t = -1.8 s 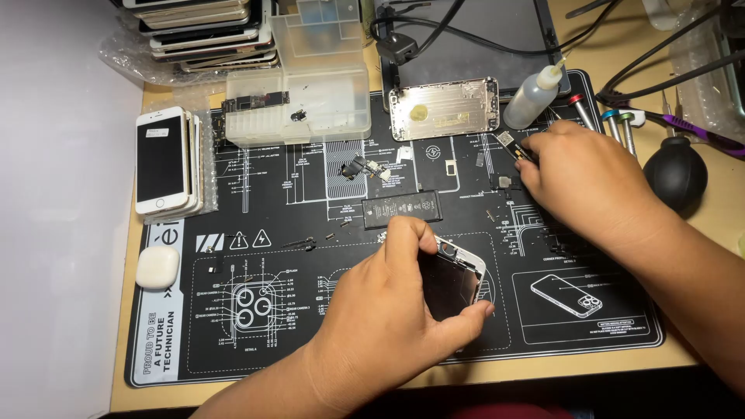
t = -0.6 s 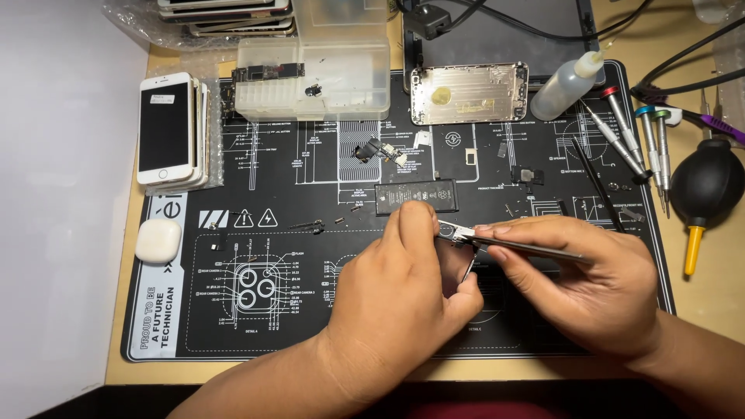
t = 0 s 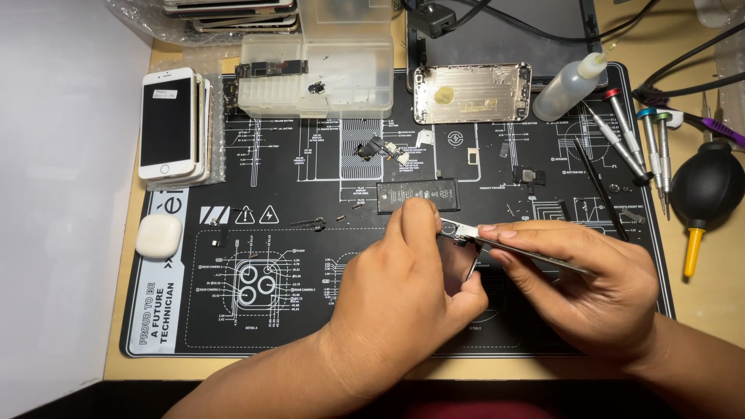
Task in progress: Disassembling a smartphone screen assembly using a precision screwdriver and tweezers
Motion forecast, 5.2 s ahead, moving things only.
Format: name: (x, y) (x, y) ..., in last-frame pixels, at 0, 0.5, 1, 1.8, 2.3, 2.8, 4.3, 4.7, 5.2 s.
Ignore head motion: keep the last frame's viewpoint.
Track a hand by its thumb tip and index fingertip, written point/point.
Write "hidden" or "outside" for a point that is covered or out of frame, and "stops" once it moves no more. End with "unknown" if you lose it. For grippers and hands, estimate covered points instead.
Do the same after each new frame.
flat black iShuriken pry tool: (532, 254) (523, 281) (533, 239) (539, 246) (534, 241) (537, 236) (528, 243) (528, 238) (527, 250)
right hand: (495, 256)/(499, 237) (496, 275)/(500, 255) (503, 249)/(502, 234) (502, 255)/(512, 240) (502, 246)/(511, 234) (501, 242)/(510, 237) (494, 247)/(493, 230) (497, 243)/(491, 226) (490, 251)/(490, 229)

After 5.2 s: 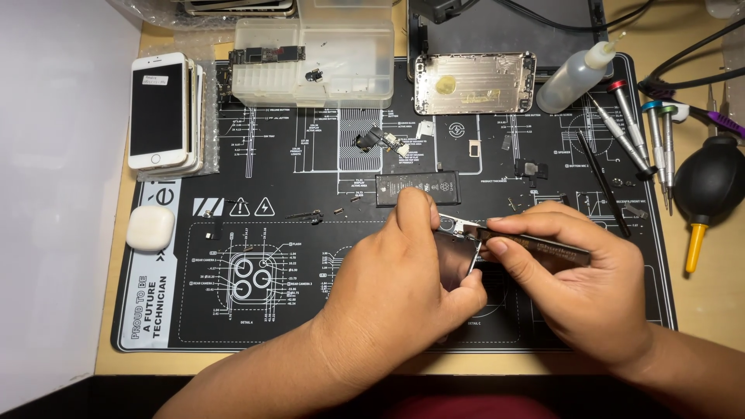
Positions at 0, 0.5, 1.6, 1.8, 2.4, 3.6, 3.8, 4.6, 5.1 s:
flat black iShuriken pry tool: (531, 246) (531, 249) (536, 248) (540, 259) (542, 247) (538, 236) (540, 245) (542, 233) (543, 235)
left hand: (473, 274)/(430, 224) (473, 277)/(432, 227) (459, 275)/(444, 212) (464, 278)/(443, 215) (466, 284)/(446, 217) (466, 274)/(443, 212) (463, 274)/(444, 211) stops
right hand: (493, 246)/(493, 223) (493, 246)/(492, 228) (496, 246)/(496, 225) (498, 250)/(505, 232) (505, 247)/(504, 227) (506, 238)/(507, 219) (503, 247)/(507, 224) (514, 238)/(511, 217) (508, 239)/(507, 221)

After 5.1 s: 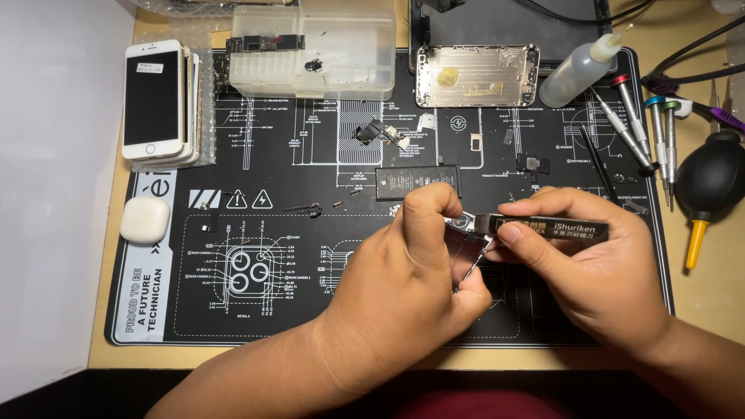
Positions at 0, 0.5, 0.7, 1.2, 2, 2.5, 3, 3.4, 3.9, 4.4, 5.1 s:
flat black iShuriken pry tool: (544, 229) (543, 227) (544, 231) (540, 232) (533, 230) (534, 233) (537, 234) (539, 237) (540, 238) (543, 239) (552, 244)
left hand: (463, 270)/(449, 207) (463, 275)/(449, 208) (459, 275)/(447, 206) (466, 272)/(445, 207) (459, 277)/(443, 205) (467, 275)/(443, 206) (466, 278)/(444, 207) (459, 280)/(444, 205) (454, 281)/(453, 210) (450, 283)/(462, 217) (458, 282)/(469, 219)
right hand: (508, 233)/(507, 215) (511, 233)/(507, 216) (507, 236)/(505, 216) (509, 235)/(507, 216) (503, 236)/(498, 217) (503, 238)/(499, 222) (503, 238)/(500, 220) (506, 241)/(499, 227) (504, 243)/(497, 228) (503, 246)/(494, 236) (511, 243)/(507, 230)

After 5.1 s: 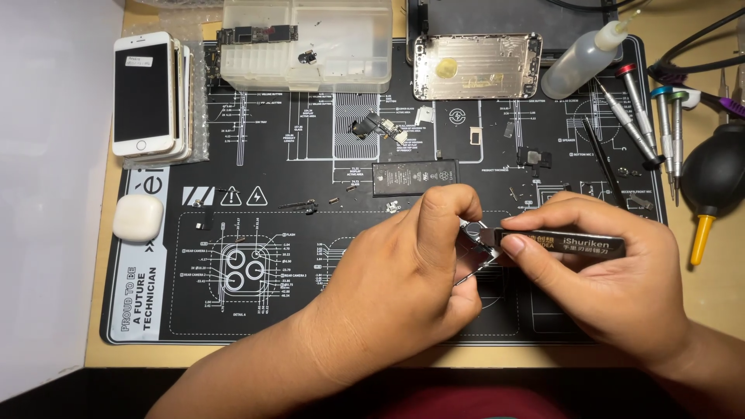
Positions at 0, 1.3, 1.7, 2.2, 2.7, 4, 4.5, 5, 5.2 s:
white phone screen assembly: (468, 256) (462, 257) (457, 253) (455, 248) (457, 249) (466, 259) (469, 262) (491, 245) (482, 245)
thin metal screen backplate: (466, 261) (459, 261) (454, 256) (450, 254) (452, 256) (412, 225) (362, 226) (368, 223) (400, 203)
flat black iShuriken pry tool: (554, 242) (548, 233) (545, 232) (547, 222) (611, 197) (618, 213) (632, 214) (665, 193) (645, 193)
left hand: (456, 281)/(468, 217) (463, 285)/(461, 227) (461, 279)/(453, 224) (458, 283)/(447, 224) (466, 286)/(448, 217) (438, 268)/(425, 166) (357, 206)/(397, 115) (380, 203)/(412, 130) (420, 233)/(431, 143)
right hand: (511, 241)/(508, 228) (508, 240)/(501, 230) (505, 237)/(497, 228) (509, 224)/(505, 213) (574, 207)/(565, 189) (524, 226)/(601, 244) (532, 230)/(611, 248) (562, 205)/(637, 228) (551, 210)/(623, 230)

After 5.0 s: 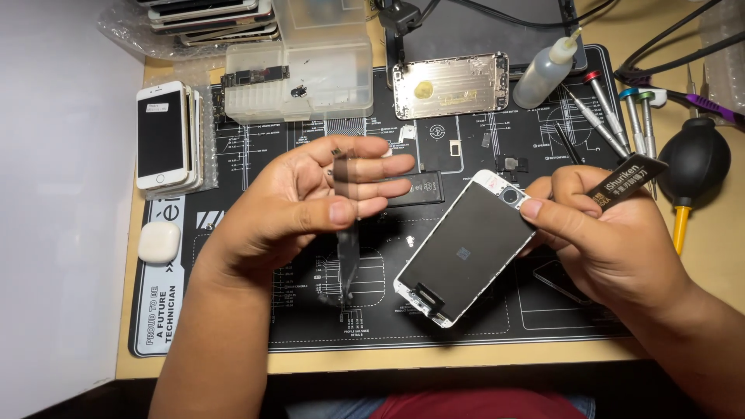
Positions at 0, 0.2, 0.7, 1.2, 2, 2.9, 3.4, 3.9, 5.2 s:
white phone screen assembly: (468, 248) (460, 248) (512, 296) (520, 253) (451, 235) (444, 231) (447, 228) (446, 232) (447, 248)
thin metal screen backplate: (346, 233) (375, 214) (300, 201) (332, 219) (445, 241) (427, 222) (436, 234) (441, 236) (445, 251)
flat black iShuriken pry tool: (616, 190) (600, 191) (602, 191) (616, 159) (554, 200) (564, 196) (571, 194) (575, 192) (591, 195)
left hand: (351, 215)/(382, 150) (392, 239)/(401, 160) (345, 197)/(274, 169) (368, 216)/(325, 184) (475, 276)/(438, 199) (473, 248)/(421, 179) (473, 265)/(426, 198) (480, 274)/(434, 193) (437, 249)/(439, 243)
right hand: (528, 206)/(596, 223) (520, 213)/(584, 226) (534, 236)/(600, 221) (547, 188)/(608, 191) (490, 234)/(546, 233) (496, 225)/(553, 232) (500, 223)/(558, 230) (504, 223)/(560, 231) (503, 225)/(577, 228)

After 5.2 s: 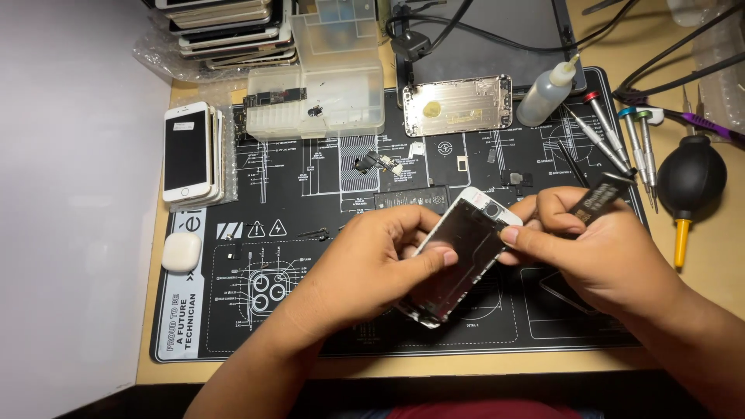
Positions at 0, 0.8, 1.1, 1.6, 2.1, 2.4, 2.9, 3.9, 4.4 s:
white phone screen assembly: (456, 256) (362, 188) (368, 186) (370, 183) (370, 183) (370, 183) (354, 170) (344, 164) (353, 169)
thin metal screen backplate: (455, 258) (361, 192) (367, 191) (368, 188) (369, 188) (369, 187) (354, 174) (344, 170) (353, 175)
flat black iShuriken pry tool: (591, 206) (653, 228) (661, 213) hidden hidden hidden hidden hidden hidden
red-capped precision screwdriver: (608, 129) (608, 129) (608, 129) (608, 129) (608, 129) (595, 106) (642, 189) (563, 184) (565, 200)
left hand: (447, 257)/(449, 251) (354, 184)/(356, 174) (361, 184)/(359, 178) (364, 180)/(362, 174) (364, 181)/(359, 176) (364, 179)/(359, 175) (350, 166)/(354, 148) (341, 162)/(347, 156) (351, 165)/(354, 162)
right hand: (509, 234)/(579, 237) (641, 252)/(661, 228) (655, 230)/(672, 222) (621, 165)/(635, 172) (601, 123)/(615, 135) (608, 123)/(629, 127) (647, 213)/(683, 195) (566, 218)/(621, 182) (554, 231)/(622, 190)

